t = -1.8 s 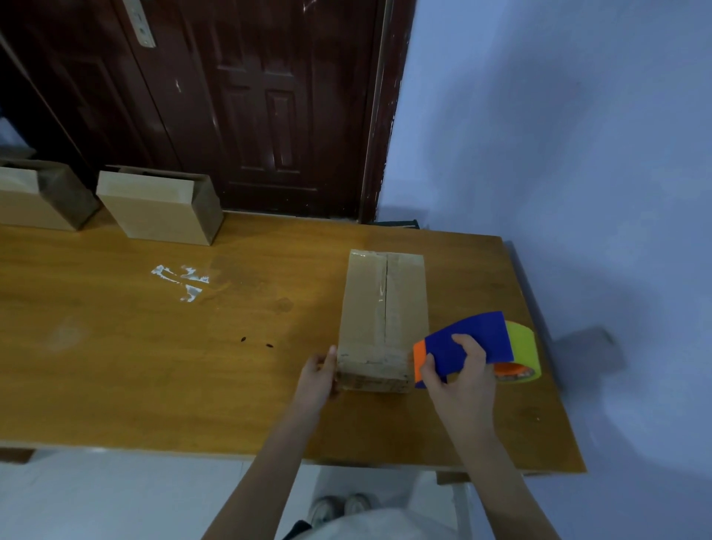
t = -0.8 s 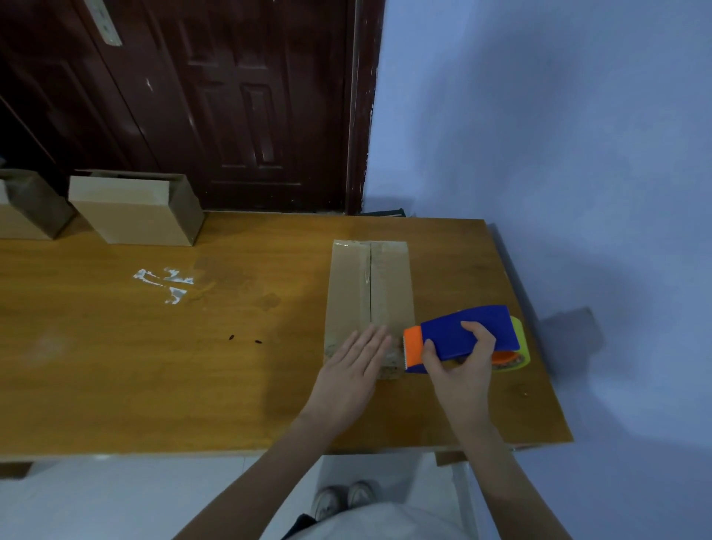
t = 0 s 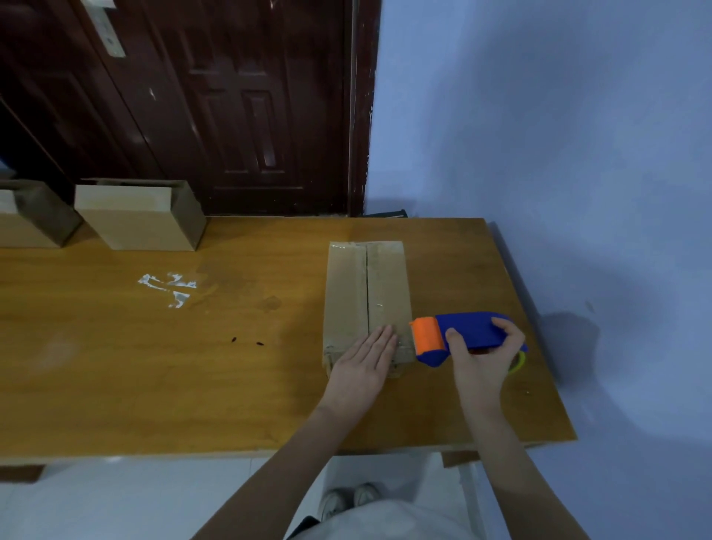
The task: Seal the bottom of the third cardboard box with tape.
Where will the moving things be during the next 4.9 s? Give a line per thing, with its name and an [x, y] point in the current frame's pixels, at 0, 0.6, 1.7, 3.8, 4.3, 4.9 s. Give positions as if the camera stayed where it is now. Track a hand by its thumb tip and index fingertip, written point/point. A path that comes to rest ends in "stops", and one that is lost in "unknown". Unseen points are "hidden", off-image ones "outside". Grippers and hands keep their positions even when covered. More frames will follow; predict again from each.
blue and orange tape dispenser with yellow roll: [468, 337] [503, 335] [459, 349] [470, 403] [467, 391] [463, 375]
left hand: [368, 390]/[387, 347] [373, 385]/[396, 335] [381, 362]/[394, 336] unknown
right hand: [451, 330]/[491, 315] [464, 337]/[503, 311] [417, 353]/[443, 322] [490, 373]/[469, 385] unknown

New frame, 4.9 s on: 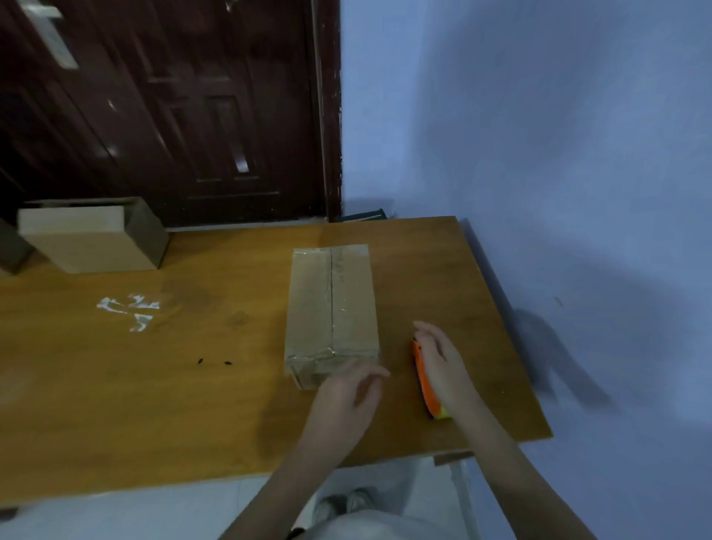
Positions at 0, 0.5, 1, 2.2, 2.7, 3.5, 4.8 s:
left hand: [378, 374]/[391, 362] [284, 362]/[280, 344] [281, 384]/[277, 364] [274, 387]/[281, 371] [301, 377]/[297, 345] [323, 373]/[300, 349] [304, 374]/[300, 353]
right hand: [421, 329]/[412, 319] [379, 347]/[368, 333] [376, 370]/[374, 358] [368, 376]/[373, 369] [363, 367]/[358, 350] [342, 373]/[361, 358] [362, 369]/[363, 356]

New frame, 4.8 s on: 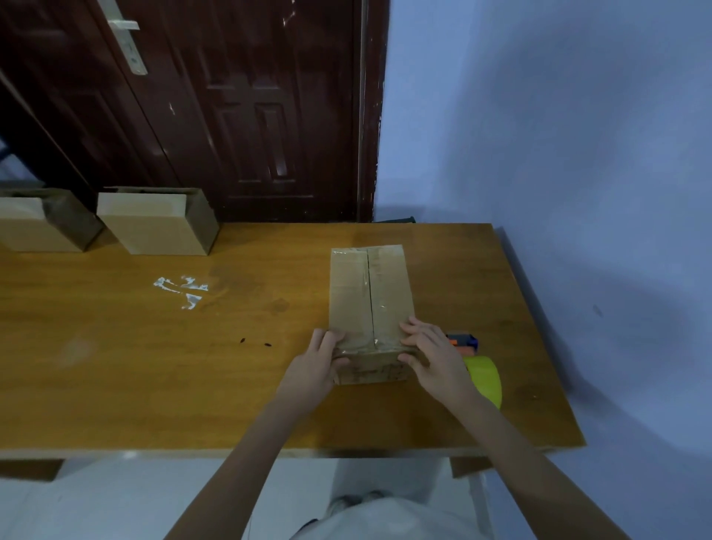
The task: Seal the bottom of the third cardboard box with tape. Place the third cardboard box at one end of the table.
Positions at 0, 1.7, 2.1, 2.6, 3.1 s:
brown cardboard box with printed characters: [372, 314] [369, 292] [342, 247] [303, 206] [316, 234]
left hand: [344, 356]/[340, 337] [396, 223]/[375, 224] [319, 185]/[309, 195] [257, 221]/[232, 201] [273, 251]/[261, 236]
right hand: [398, 357]/[400, 345] [410, 310]/[393, 324] [373, 241]/[391, 262] [337, 228]/[363, 197] [347, 255]/[367, 230]

